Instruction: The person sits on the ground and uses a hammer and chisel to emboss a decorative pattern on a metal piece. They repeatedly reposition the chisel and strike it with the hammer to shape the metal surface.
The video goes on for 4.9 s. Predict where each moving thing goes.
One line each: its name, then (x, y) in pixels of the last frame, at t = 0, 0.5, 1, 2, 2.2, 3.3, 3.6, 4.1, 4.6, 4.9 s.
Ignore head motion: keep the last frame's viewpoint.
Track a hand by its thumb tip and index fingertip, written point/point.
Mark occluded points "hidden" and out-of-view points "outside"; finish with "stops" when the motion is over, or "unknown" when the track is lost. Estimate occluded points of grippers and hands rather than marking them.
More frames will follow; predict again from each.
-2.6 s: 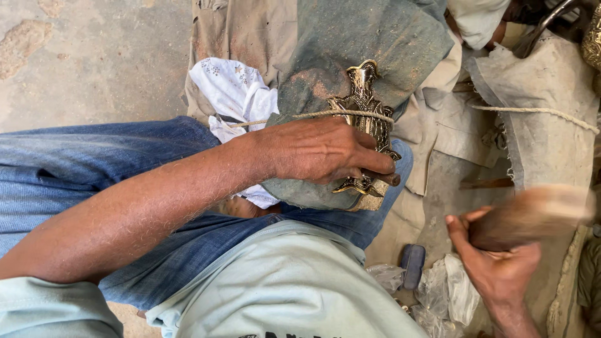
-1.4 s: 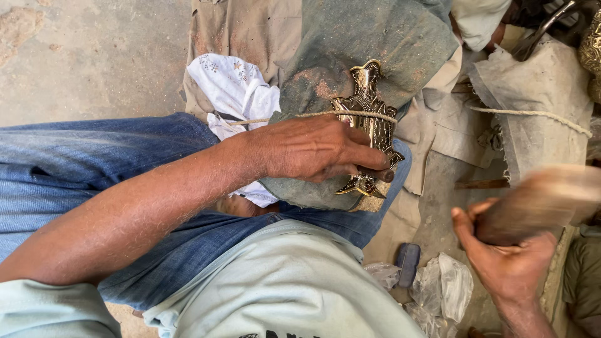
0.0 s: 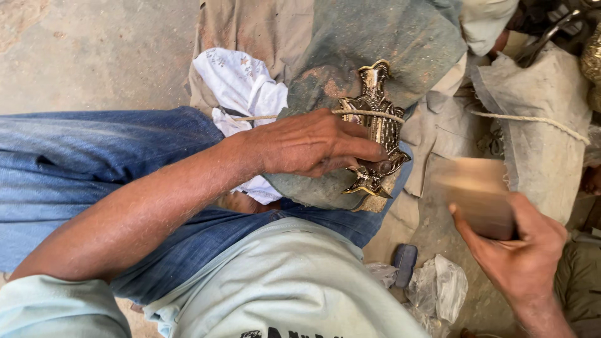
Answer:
wooden stick mallet: (479, 199) (547, 201) (558, 214) (449, 185) (553, 213) (525, 183) (488, 158) (453, 185) (531, 208) (426, 168)
small dark metal chisel: (376, 161) (373, 158) (374, 156) (365, 158) (366, 159) (359, 131) (360, 144) (355, 155) (362, 146) (353, 144)
left hand: (356, 169)/(387, 157) (353, 167)/(380, 155) (350, 163)/(383, 148) (349, 163)/(377, 148) (345, 164)/(375, 151) (349, 151)/(367, 124) (344, 157)/(368, 131) (342, 161)/(364, 144) (347, 154)/(371, 135) (344, 151)/(365, 134)
right hand: (462, 206)/(482, 207) (469, 204)/(487, 192) (491, 201)/(508, 201) (464, 209)/(481, 197) (473, 201)/(489, 203) (465, 214)/(491, 192) (461, 196)/(483, 178) (461, 201)/(478, 182) (472, 194)/(494, 184) (460, 202)/(468, 182)

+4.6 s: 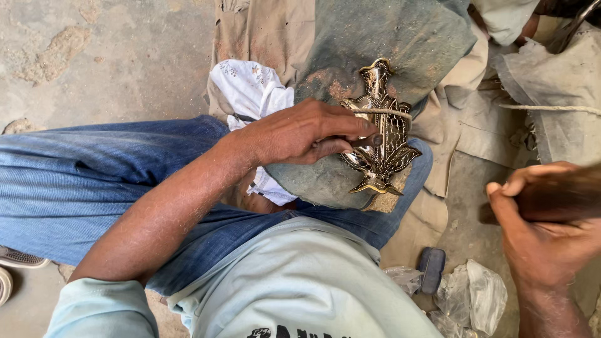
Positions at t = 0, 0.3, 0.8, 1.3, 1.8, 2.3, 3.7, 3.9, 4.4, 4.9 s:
wooden stick mallet: (556, 195) (441, 159) (503, 144) (525, 172) (411, 163) (498, 203) (441, 217) (444, 215) (517, 227) (481, 204)
small dark metal chisel: (365, 142) (355, 140) (349, 122) (354, 122) (385, 147) (419, 174) (409, 186) (409, 181) (410, 179) (408, 176)
left hand: (352, 150)/(374, 130) (347, 147)/(365, 130) (339, 143)/(356, 109) (341, 151)/(361, 116) (329, 158)/(338, 145) (401, 180)/(432, 165) (389, 185)/(427, 184) (388, 185)/(426, 175) (388, 185)/(424, 175) (388, 184)/(425, 170)
right hand: (489, 183)/(511, 172) (482, 193)/(487, 171) (453, 180)/(467, 166) (468, 174)/(487, 166) (467, 179)/(474, 163) (430, 228)/(445, 219) (455, 229)/(469, 224) (453, 226)/(467, 218) (460, 221)/(475, 220) (454, 218)/(464, 213)

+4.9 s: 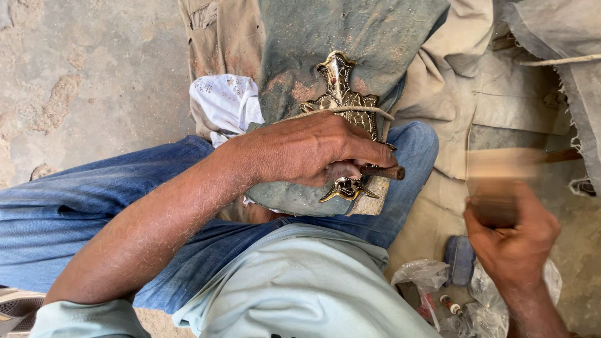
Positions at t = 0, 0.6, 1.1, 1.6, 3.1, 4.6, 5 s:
wooden stick mallet: (500, 183) (519, 165) (480, 169) (531, 156) (451, 164) (405, 152) (400, 146)
small dark metal chisel: (381, 172) (378, 165) (377, 159) (373, 160) (370, 152) (427, 217) hidden
left hand: (363, 182)/(398, 163) (355, 180)/(388, 156) (356, 175)/(389, 153) (351, 175)/(385, 153) (347, 170)/(378, 146) (408, 226)/(424, 206) (380, 220)/(413, 210)
right hand: (469, 202)/(479, 196) (469, 197)/(479, 185) (461, 192)/(473, 180) (463, 187)/(474, 176) (453, 190)/(466, 171) (394, 171)/(392, 164) (386, 163)/(386, 148)

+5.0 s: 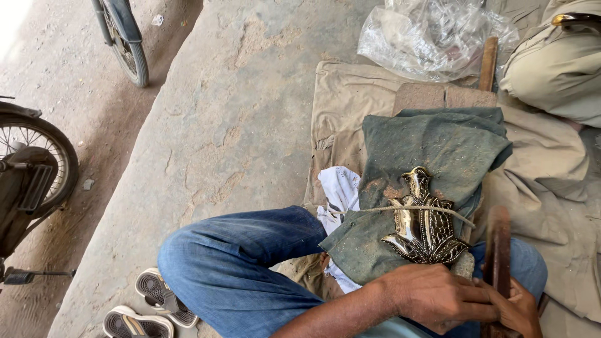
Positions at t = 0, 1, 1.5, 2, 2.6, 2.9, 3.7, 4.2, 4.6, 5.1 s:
wooden stick mallet: (497, 263) hidden hidden (490, 242) (497, 295) (563, 255) (597, 262) (566, 269) (588, 251) (528, 272)
small dark metal chisel: hidden hidden hidden (475, 275) (405, 210) (423, 224) (440, 239) (437, 239) (434, 239) (430, 235)
right hand: (480, 279)/(481, 264) (442, 224)/(440, 216) (435, 219)/(436, 207) (476, 253)/(482, 237) (488, 297)/(488, 286) (521, 292)/(539, 261) (542, 304)/(548, 283) (545, 313)/(544, 284) (550, 297)/(551, 270) (555, 305)/(554, 278)

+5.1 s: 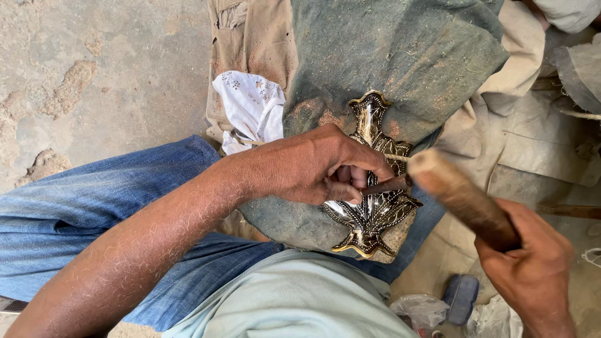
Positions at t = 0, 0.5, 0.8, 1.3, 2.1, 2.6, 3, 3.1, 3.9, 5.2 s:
wooden stick mallet: (464, 199) (460, 195) (501, 178) (523, 172) (519, 164) (551, 159) (487, 176) (468, 162) hidden hidden
small dark metal chisel: (385, 186) (384, 184) (384, 182) (381, 180) (375, 177) (375, 172) (364, 165) (346, 164) (346, 117) hidden
ornate brass piece: (371, 176) (371, 176) (371, 176) (371, 176) (371, 176) (371, 176) (371, 176) (371, 176) (396, 186) (382, 169)
thin holding rope: (391, 157) (391, 157) (391, 157) (391, 157) (391, 157) (391, 157) (391, 157) (391, 157) (391, 157) (358, 204)
left hand: (362, 203)/(396, 183) (364, 201)/(400, 182) (363, 200)/(400, 177) (360, 198)/(397, 173) (356, 196)/(390, 168) (354, 196)/(386, 165) (348, 187)/(377, 160) (338, 183)/(358, 155) (349, 122)/(348, 116) (327, 229)/(331, 199)
right hand: (479, 232)/(489, 208) (481, 223)/(492, 197) (478, 224)/(487, 199) (475, 224)/(483, 198) (481, 209)/(489, 183) (493, 208)/(505, 181) (496, 199)/(518, 180) (478, 216)/(494, 187) (382, 244)/(392, 221) (366, 236)/(365, 222)

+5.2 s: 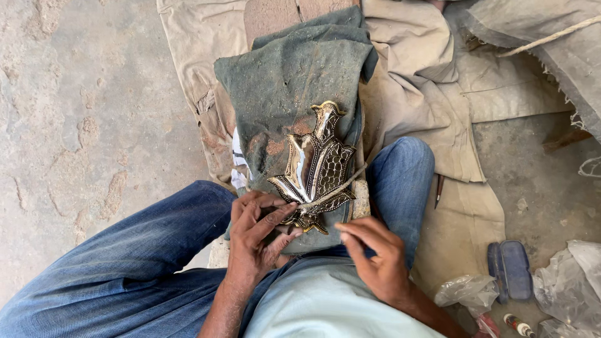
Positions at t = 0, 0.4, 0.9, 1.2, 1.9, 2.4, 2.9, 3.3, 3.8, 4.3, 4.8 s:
wooden stick mallet: hidden hidden (389, 219) (421, 222) (429, 216) (428, 219) (429, 219) (425, 220) (482, 172) (399, 114) (438, 48)
small dark metal chisel: hidden (297, 269) (243, 210) (240, 209) (252, 194) (259, 195) (260, 197) (261, 187) (314, 127) (326, 131) (297, 120)
left hand: (300, 235)/(293, 208) (301, 261)/(316, 234) (241, 216)/(245, 200) (257, 203)/(256, 195) (268, 205)/(262, 191) (275, 210)/(268, 200) (275, 212)/(268, 201) (275, 200)/(268, 189) (312, 147)/(316, 120) (315, 149)/(325, 118) (301, 141)/(295, 113)
right hand: (345, 235)/(339, 222) (379, 223)/(374, 206) (388, 249)/(397, 207) (402, 258)/(406, 234) (407, 249)/(411, 230) (405, 250)/(411, 231) (406, 252)/(410, 232) (403, 253)/(409, 233) (412, 215)/(427, 185) (419, 149)/(424, 120) (460, 118)/(466, 85)

